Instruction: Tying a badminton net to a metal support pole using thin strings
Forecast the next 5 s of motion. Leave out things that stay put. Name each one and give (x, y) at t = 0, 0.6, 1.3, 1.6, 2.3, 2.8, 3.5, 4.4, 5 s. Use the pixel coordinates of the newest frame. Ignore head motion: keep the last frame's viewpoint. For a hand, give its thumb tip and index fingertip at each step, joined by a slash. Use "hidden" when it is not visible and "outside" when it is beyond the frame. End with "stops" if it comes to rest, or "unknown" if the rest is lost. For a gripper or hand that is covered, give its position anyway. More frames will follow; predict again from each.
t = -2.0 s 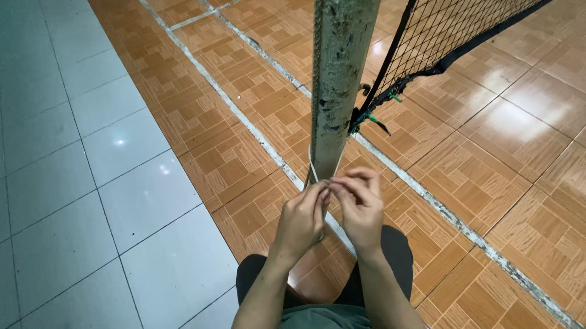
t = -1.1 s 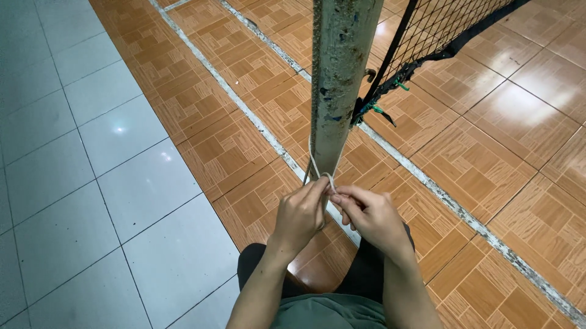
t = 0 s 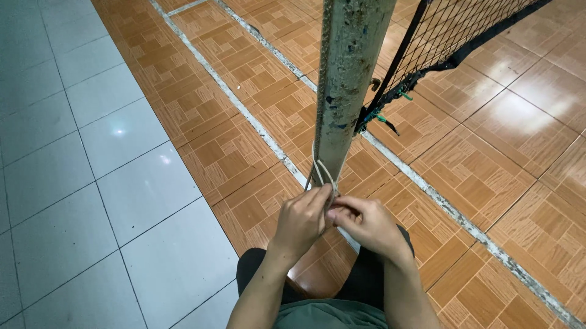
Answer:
white string: (330, 183) (330, 185) (329, 190) (322, 171) (328, 168) (325, 170) (322, 166) stops
left hand: (324, 198)/(332, 185) (321, 195)/(331, 184) (316, 193)/(321, 184) (302, 174)/(315, 166) (318, 174)/(332, 165) (307, 170)/(316, 168) (320, 176)/(329, 179) (327, 185)/(327, 180) (314, 182)/(323, 185)
right hand: (331, 218)/(330, 208) (347, 196)/(345, 190) (353, 197)/(347, 187) (352, 187)/(347, 180) (336, 182)/(332, 183) (348, 175)/(347, 177) (332, 192)/(330, 184) (326, 176)/(323, 173) (336, 183)/(333, 178)

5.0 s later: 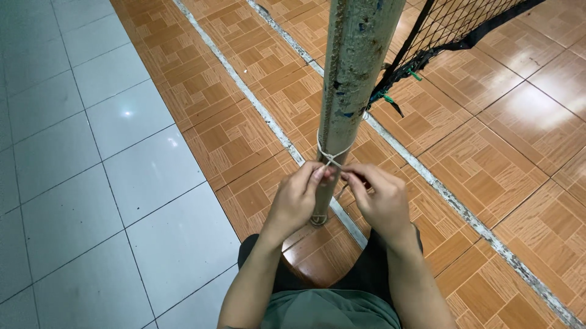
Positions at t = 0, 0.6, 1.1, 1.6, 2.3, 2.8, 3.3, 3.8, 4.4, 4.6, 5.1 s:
left hand: (323, 171)/(333, 174) (336, 173)/(336, 169) (333, 181)/(340, 172) (313, 176)/(328, 160) (319, 182)/(326, 189) (320, 182)/(326, 155) (327, 170)/(303, 160) (330, 175)/(322, 151) (335, 175)/(333, 161) (329, 171)/(330, 166) (331, 173)/(331, 168)
right hand: (345, 173)/(342, 168) (351, 170)/(344, 163) (338, 168)/(337, 163) (347, 172)/(342, 165) (352, 188)/(344, 195) (344, 170)/(340, 172) (342, 170)/(332, 160) (345, 172)/(335, 159) (343, 175)/(338, 168) stops

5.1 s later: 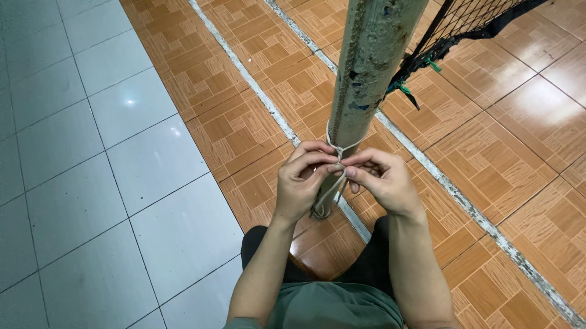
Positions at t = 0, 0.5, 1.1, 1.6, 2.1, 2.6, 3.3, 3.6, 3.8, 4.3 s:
left hand: (338, 164)/(337, 159) (339, 165)/(338, 159) (333, 169)/(335, 168) (333, 166)/(335, 167) (339, 172)/(342, 172) (331, 155)/(332, 155) (320, 137)/(322, 131) (325, 151)/(326, 142) (324, 166)/(325, 160) (314, 189)/(315, 184)
right hand: (348, 171)/(345, 161) (348, 170)/(346, 160) (342, 157)/(350, 147) (341, 170)/(338, 169) (341, 185)/(337, 178) (353, 169)/(345, 162) (345, 171)/(346, 162) (355, 164)/(356, 155) (346, 169)/(344, 164) (322, 185)/(320, 181)

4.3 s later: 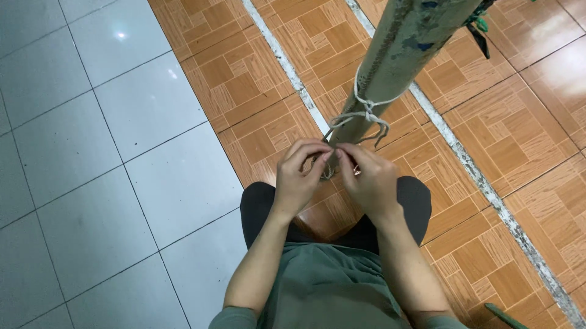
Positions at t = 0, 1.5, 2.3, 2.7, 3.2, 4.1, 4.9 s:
beige cord: (328, 171) (326, 156) (321, 152) (321, 157) (322, 159) (323, 155) (323, 152)
left hand: (329, 155)/(332, 150) (321, 155)/(324, 156) (319, 170)/(323, 171) (306, 164)/(314, 169) (314, 151)/(324, 160) (326, 175)/(330, 180) (325, 148)/(327, 152)
right hand: (339, 152)/(337, 147) (321, 183)/(328, 182) (314, 154)/(315, 156) (320, 164)/(319, 166) (320, 171)/(318, 177) (322, 159)/(324, 157) (325, 163)/(324, 165)

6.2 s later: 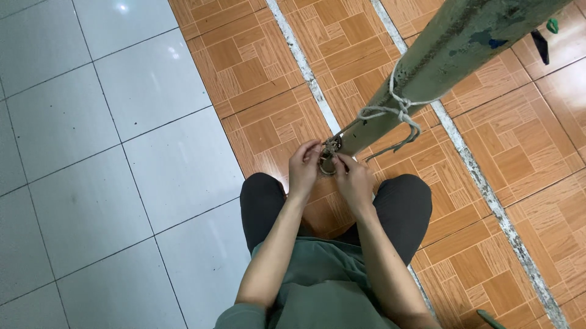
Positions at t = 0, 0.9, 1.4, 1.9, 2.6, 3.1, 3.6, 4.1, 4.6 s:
left hand: (319, 148)/(319, 142) (322, 148)/(321, 141) (332, 147)/(330, 140) (329, 162)/(329, 150) (318, 164)/(320, 155) (326, 154)/(325, 150) (338, 151)/(332, 151) (336, 164)/(332, 165) (329, 172)/(331, 166)
right hand: (334, 160)/(335, 156) (332, 156)/(333, 151) (332, 154)/(331, 146) (340, 159)/(336, 149) (331, 156)/(343, 153) (329, 156)/(340, 152) (330, 166)/(327, 155) (342, 173)/(333, 165) (333, 162)/(334, 160)

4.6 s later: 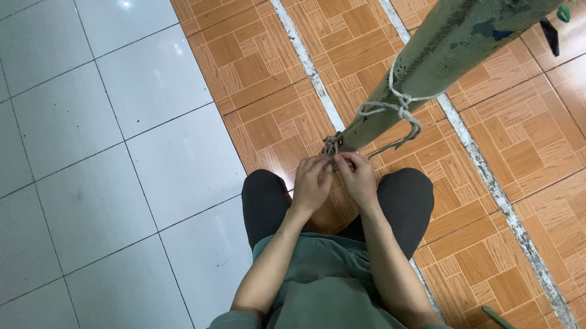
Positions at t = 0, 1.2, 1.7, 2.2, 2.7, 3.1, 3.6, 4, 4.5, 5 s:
left hand: (331, 169)/(333, 163) (333, 171)/(336, 171) (334, 158)/(337, 160) (334, 169)/(336, 167) (331, 167)/(333, 170) (341, 163)/(338, 161) (338, 165)/(336, 156) (325, 154)/(325, 142) (328, 151)/(325, 145) (324, 154)/(325, 141)
right hand: (335, 159)/(337, 157) (335, 155)/(334, 156) (336, 175)/(334, 172) (342, 163)/(335, 162) (337, 165)/(337, 162) (331, 189)/(330, 184) (341, 166)/(340, 159) (334, 165)/(332, 160) (332, 163)/(330, 156) (332, 162)/(329, 156)

